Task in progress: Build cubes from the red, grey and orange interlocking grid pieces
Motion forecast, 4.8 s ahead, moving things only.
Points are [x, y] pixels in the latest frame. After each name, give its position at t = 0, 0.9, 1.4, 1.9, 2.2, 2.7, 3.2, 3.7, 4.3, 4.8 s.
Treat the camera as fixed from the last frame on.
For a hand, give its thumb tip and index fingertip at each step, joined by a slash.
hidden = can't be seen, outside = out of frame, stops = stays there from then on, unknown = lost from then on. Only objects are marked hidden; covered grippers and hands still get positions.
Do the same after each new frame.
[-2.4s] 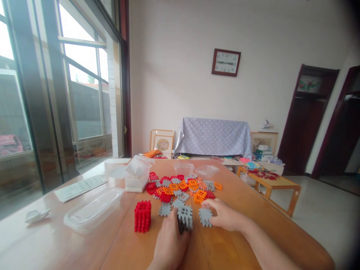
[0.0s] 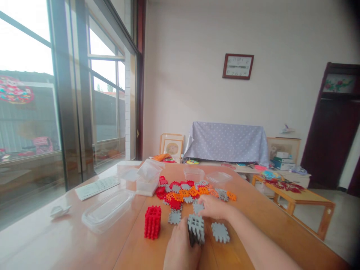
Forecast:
solid grey piece: [198, 208] [220, 230] hidden hidden hidden hidden hidden hidden hidden hidden
solid grey piece: [175, 217] [175, 217] [175, 217] [175, 217] [175, 217] [176, 219] [175, 245] [190, 253] [222, 230] [219, 228]
left hand: [191, 246]/[191, 222] [192, 245]/[190, 219] [188, 243]/[187, 219] [188, 236]/[195, 225] [182, 233]/[185, 222] [175, 238]/[180, 235] [172, 258]/[172, 267] [185, 265]/[181, 267] [183, 248]/[180, 255] [184, 252]/[184, 259]
right hand: [201, 217]/[200, 206] [224, 233]/[222, 220] [224, 225]/[216, 219] [211, 237]/[205, 222] [218, 242]/[213, 224] [222, 241]/[214, 226] [228, 249]/[215, 235] outside/[198, 248] [230, 249]/[226, 225] [228, 237]/[220, 214]

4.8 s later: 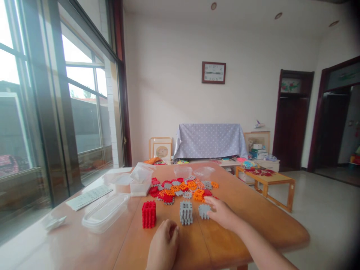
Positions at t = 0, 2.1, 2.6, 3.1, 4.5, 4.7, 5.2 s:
left hand: [176, 228]/[177, 234] [169, 204]/[177, 210] [184, 227]/[174, 205] [184, 228]/[178, 197] [185, 229]/[176, 200] [183, 232]/[176, 201] [181, 231]/[176, 200]

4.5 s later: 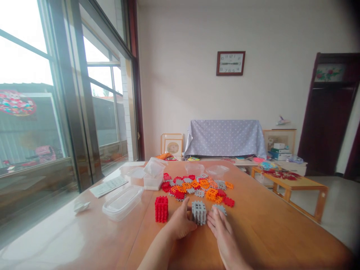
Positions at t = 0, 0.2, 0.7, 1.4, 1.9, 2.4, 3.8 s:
left hand: [198, 228]/[188, 197] [196, 231]/[188, 198] [193, 229]/[188, 197] [198, 226]/[189, 195] [199, 227]/[189, 196] [196, 226]/[188, 198] [199, 201]/[195, 212]
right hand: [217, 212]/[213, 207] [219, 213]/[214, 208] [220, 211]/[215, 207] [221, 209]/[215, 205] [218, 210]/[214, 204] [217, 209]/[213, 206] [201, 206]/[204, 203]

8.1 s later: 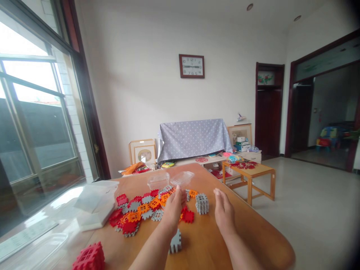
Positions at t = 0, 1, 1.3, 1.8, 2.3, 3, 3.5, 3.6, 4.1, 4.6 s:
stack of solid grey pieces: [175, 241] [169, 246] [140, 257] [136, 253] [136, 257] [136, 256] stops
solid grey piece: hidden [142, 220] [142, 220] [142, 220] [143, 220] [145, 219] [150, 229] [151, 228] [152, 228] [150, 230]
right hand: [218, 194]/[216, 190] [170, 259]/[168, 231] [143, 269]/[143, 242] [136, 266]/[139, 243] [141, 223]/[146, 217] [153, 213]/[149, 213] [157, 225]/[157, 220] [155, 228]/[157, 221] [158, 230]/[157, 224] [151, 236]/[153, 225]

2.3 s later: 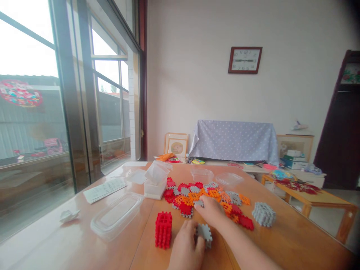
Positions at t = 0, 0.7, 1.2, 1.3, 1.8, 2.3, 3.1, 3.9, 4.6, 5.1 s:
solid grey piece: [199, 204] [203, 204] [210, 215] [210, 215] [212, 215] [210, 216] [206, 230] [207, 232] hidden hidden
left hand: [197, 239]/[202, 233] [198, 239]/[202, 232] [198, 237]/[202, 231] [198, 237]/[202, 231] [200, 239]/[201, 227] [199, 243]/[200, 226] [201, 245]/[198, 219] [198, 244]/[201, 227] [198, 244]/[199, 224] [201, 243]/[199, 223]
right hand: [198, 206]/[200, 203] [211, 202]/[205, 200] [217, 215]/[214, 210] [215, 217]/[214, 210] [218, 220]/[215, 213] [212, 223]/[211, 213] [212, 244]/[201, 218] [214, 225]/[207, 207] [218, 216]/[213, 204] [217, 203]/[214, 207]

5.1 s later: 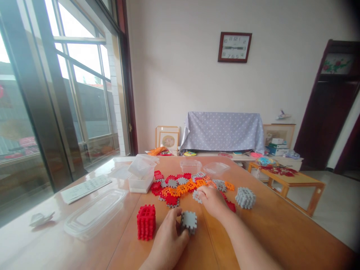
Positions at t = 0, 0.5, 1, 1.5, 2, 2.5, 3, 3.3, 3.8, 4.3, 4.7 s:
grey lattice piece: [198, 196] [197, 208] [197, 211] [200, 210] [199, 207] [201, 208] [206, 194] [228, 193] [246, 188] hidden hidden
left hand: [183, 232]/[182, 213] [188, 227]/[183, 213] [185, 227]/[183, 215] [183, 227]/[183, 215] [181, 231]/[184, 212] [184, 228]/[184, 214] [186, 222]/[182, 213] stops
right hand: [200, 193]/[199, 197] [198, 201]/[198, 205] [201, 206]/[200, 203] [205, 214]/[202, 214] [197, 213]/[203, 207] [206, 215]/[205, 208] [209, 199]/[213, 196] [229, 197]/[234, 194] [248, 191]/[253, 189] [251, 186]/[251, 190] [216, 202]/[221, 187]

